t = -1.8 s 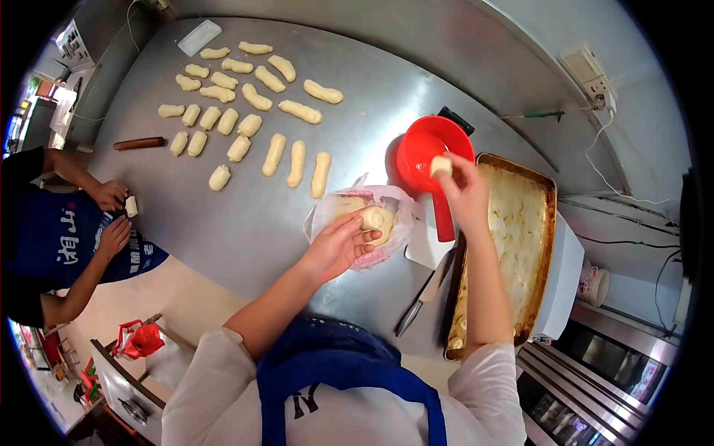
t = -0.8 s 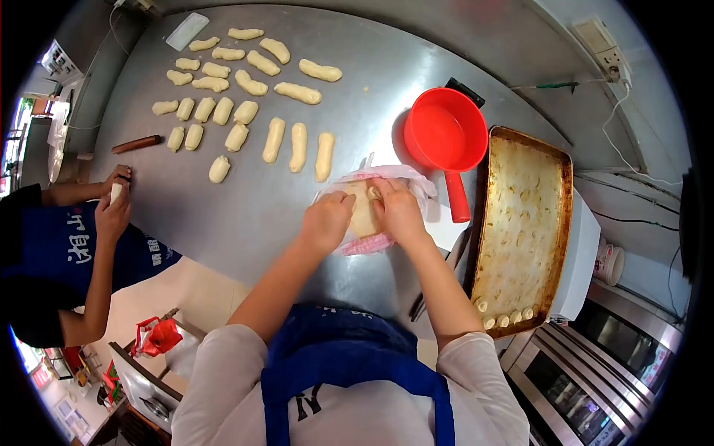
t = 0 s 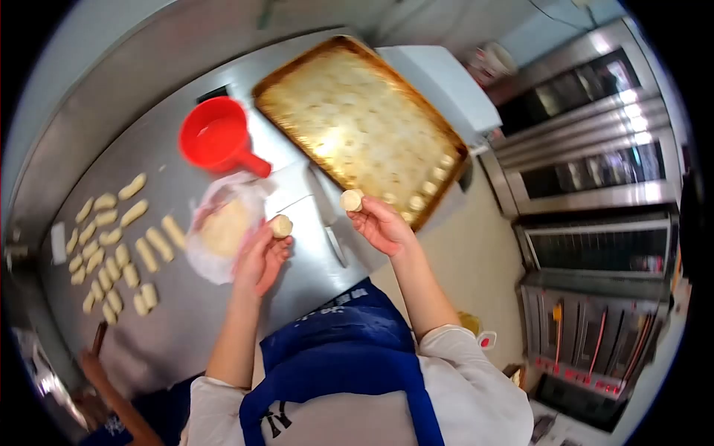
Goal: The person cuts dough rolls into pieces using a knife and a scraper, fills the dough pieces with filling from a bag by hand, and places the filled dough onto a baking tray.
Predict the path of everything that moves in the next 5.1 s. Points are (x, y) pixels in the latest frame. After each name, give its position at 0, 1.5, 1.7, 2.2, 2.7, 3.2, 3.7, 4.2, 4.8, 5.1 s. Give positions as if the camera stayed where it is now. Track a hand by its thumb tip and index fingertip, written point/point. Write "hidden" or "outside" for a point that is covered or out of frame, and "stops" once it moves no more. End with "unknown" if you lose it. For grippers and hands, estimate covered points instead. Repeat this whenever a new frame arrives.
small spiral dough piece: (281, 226) (440, 134) stops
small spiral dough piece: (351, 201) (465, 138) (463, 141) (460, 145) (455, 147) (453, 148) stops
left hand: (269, 229)/(285, 221) (447, 135)/(443, 121) (425, 153)/(420, 143) (391, 220)/(385, 211) (398, 199)/(404, 182) (396, 202)/(399, 187) (395, 204)/(392, 191) (392, 212)/(385, 196) (249, 308)/(230, 307) (142, 314)/(129, 315)
right hand: (367, 201)/(354, 197) (455, 164)/(456, 153) (454, 165)/(454, 156) (435, 196)/(433, 187) (460, 149)/(458, 137) (452, 163)/(449, 153) (451, 163)/(451, 145) (453, 147)/(453, 137) (351, 245)/(345, 238) (335, 261)/(329, 249)

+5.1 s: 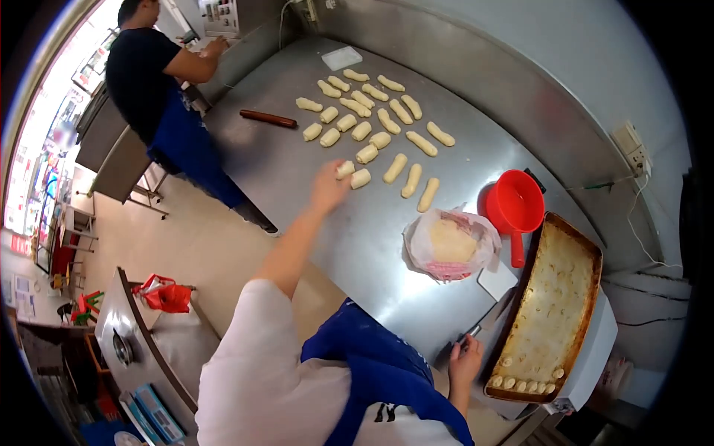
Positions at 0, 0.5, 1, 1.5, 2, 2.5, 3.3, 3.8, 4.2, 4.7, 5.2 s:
white plastic dough scraper: (498, 280) (498, 280) (498, 280) (500, 275) (488, 267) (315, 152) (355, 204) (444, 279) (390, 206) (329, 161) (332, 186)
short rolled dough piece: (312, 132) (312, 132) (312, 132) (312, 132) (312, 132) (313, 130) (331, 167) (406, 247) (394, 247) stops
left hand: (349, 177)/(339, 161) (321, 133)/(316, 120) (314, 137)/(306, 121) (307, 254)/(311, 237) (289, 220)/(285, 203) (308, 134)/(307, 118) (324, 162)/(331, 162) (391, 256)/(409, 247) (345, 200)/(349, 181) (329, 134)/(327, 119) (325, 147)/(332, 148)
right hand: (458, 345)/(467, 337) (441, 339)/(452, 332) (465, 313)/(475, 308) (496, 285)/(503, 260) (496, 269)/(495, 264) (320, 141)/(323, 147) (357, 196)/(364, 198) (450, 279)/(447, 277) (394, 200)/(399, 198) (328, 154)/(330, 157) (331, 184)/(336, 186)

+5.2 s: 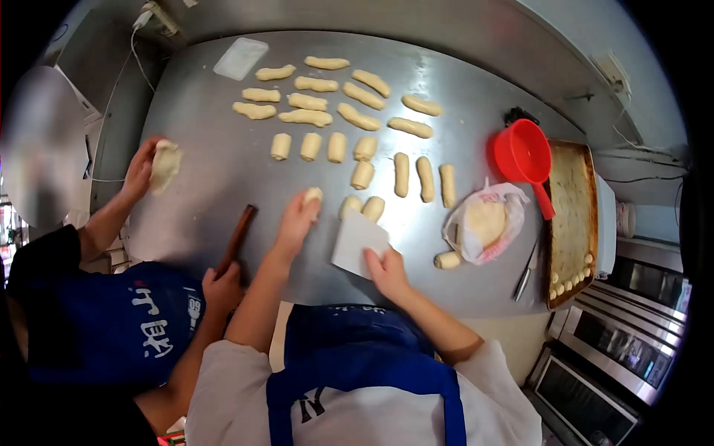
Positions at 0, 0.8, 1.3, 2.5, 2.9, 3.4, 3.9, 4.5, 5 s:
white plastic dough scraper: (360, 244) (359, 217) (294, 157) (396, 240) (330, 163) (321, 179) (445, 247) (358, 159) (409, 196)
short rolled dough piece: (312, 198) (426, 249) stops
short rolled dough piece: (281, 146) (281, 146) (282, 144) hidden (406, 228) stops
short rolled dough piece: (310, 146) (310, 146) (310, 146) (310, 146) (311, 146) (295, 156) (377, 275) stops
short rolled dough piece: (336, 147) (336, 147) (336, 147) (336, 147) (336, 147) (336, 147) (336, 147) (341, 146) (338, 196)
left hand: (317, 200)/(319, 192) (319, 219)/(306, 204) (289, 150)/(274, 132) (350, 214)/(340, 193) (311, 158)/(296, 137) (300, 151)/(298, 147) (384, 286)/(387, 264) (344, 151)/(341, 129) (341, 194)/(339, 182)
right hand: (366, 250)/(366, 244) (369, 215)/(366, 206) (293, 158)/(300, 164) (408, 242)/(405, 230) (334, 160)/(340, 164) (328, 182)/(330, 176) (451, 251)/(448, 245) (359, 156)/(365, 161) (417, 201)/(414, 193)

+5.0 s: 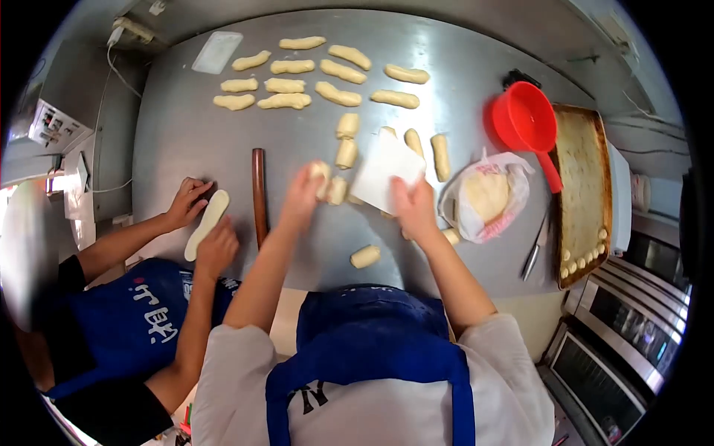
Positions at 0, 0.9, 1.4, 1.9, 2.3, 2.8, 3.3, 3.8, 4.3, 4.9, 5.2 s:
white plastic dough scraper: (387, 173) (389, 129) (373, 134) (380, 118) (474, 229) (368, 126) (363, 120) (514, 247) (428, 171) (338, 134) (444, 198)
short rolled dough piece: (319, 177) (400, 267) stops
short rolled dough piece: (348, 126) (350, 123) (348, 123) (325, 125) (330, 123) (329, 129) (316, 130) (451, 258) (444, 263) stops
short rolled dough piece: (347, 153) (347, 153) (347, 153) (347, 153) (347, 153) (347, 153) (347, 153) (347, 153) (347, 153) (319, 148) (324, 178)
left hand: (319, 176)/(319, 163) (359, 127)/(338, 109) (355, 132)/(339, 113) (323, 124)/(319, 116) (335, 126)/(323, 119) (331, 132)/(321, 122) (306, 129)/(312, 121) (455, 269)/(461, 250) (381, 199)/(371, 177) (329, 156)/(317, 139) (317, 179)/(328, 168)
right hand: (395, 178)/(393, 169) (395, 122)/(396, 128) (381, 126)/(386, 129) (393, 119)/(397, 119) (484, 233)/(485, 231) (371, 113)/(374, 111) (380, 114)/(384, 112) (521, 257)/(521, 246) (438, 175)/(438, 162) (345, 137)/(352, 138) (451, 206)/(462, 195)

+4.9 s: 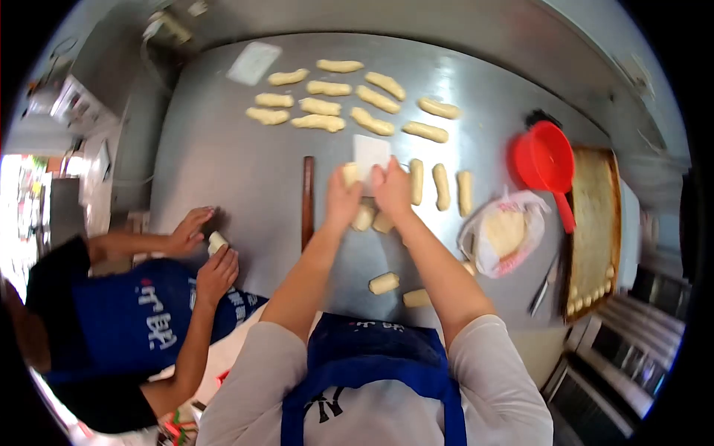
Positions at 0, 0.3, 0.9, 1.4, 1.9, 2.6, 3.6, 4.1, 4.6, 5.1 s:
white plastic dough scraper: (371, 163) (467, 234) (549, 226) stops
steel kitchen knife: (547, 282) (547, 282) (547, 282) (556, 298) (516, 303) (514, 303) (522, 302) (512, 317) (488, 315) (480, 311)
short rolled dough piece: (461, 298) (461, 298) (461, 298) (461, 298) (461, 298) (461, 298) (462, 299) (480, 302) stops
short rolled dough piece: (350, 175) (354, 206) (477, 304) (517, 295) (512, 294) stops
left hand: (359, 184)/(349, 165) (348, 206)/(359, 196) (483, 315)/(479, 289) (514, 304)/(523, 285) (509, 306)/(512, 291) (511, 302)/(510, 292) (464, 310)/(477, 293) (489, 316)/(483, 302) (482, 317)/(482, 301) (481, 315)/(481, 304)
right hand: (379, 167)/(385, 169) (477, 243)/(487, 233) (556, 276)/(561, 270) (549, 328)/(557, 317) (522, 338)/(526, 326) (517, 339)/(524, 325) (520, 336)/(526, 326) (514, 352)/(519, 341) (496, 351)/(500, 337) (488, 346)/(493, 339)

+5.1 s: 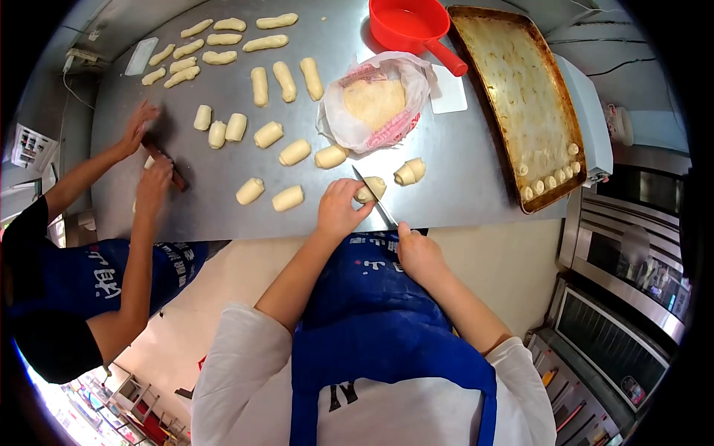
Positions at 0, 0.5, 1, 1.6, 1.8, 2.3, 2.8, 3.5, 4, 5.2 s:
steel kitchen knife: (378, 202) (394, 193) (453, 200) (460, 158) (454, 157) (442, 161) (442, 147) (306, 202) (309, 205) (267, 211)
short rolled dough piece: (331, 156) (335, 154) (310, 154) (440, 146) stops
short rolled dough piece: (250, 191) (250, 191) (250, 191) (250, 191) (250, 191) (250, 191) (250, 191) (250, 191) (250, 191) (250, 209)
left hand: (370, 202)/(363, 186) (339, 162)/(339, 138) (313, 144)/(312, 138) (440, 155)/(438, 134) (442, 155)/(439, 138) (443, 159)/(442, 138) (292, 210)/(291, 186) (307, 213)/(285, 195) (299, 210)/(285, 198) (262, 215)/(238, 198)
right hand: (400, 244)/(405, 233) (415, 239)/(417, 223) (465, 238)/(469, 223) (473, 198)/(475, 182) (468, 197)/(471, 183) (455, 197)/(456, 192) (456, 196)/(457, 179) (346, 231)/(339, 214) (346, 231)/(347, 224) (305, 237)/(301, 222)

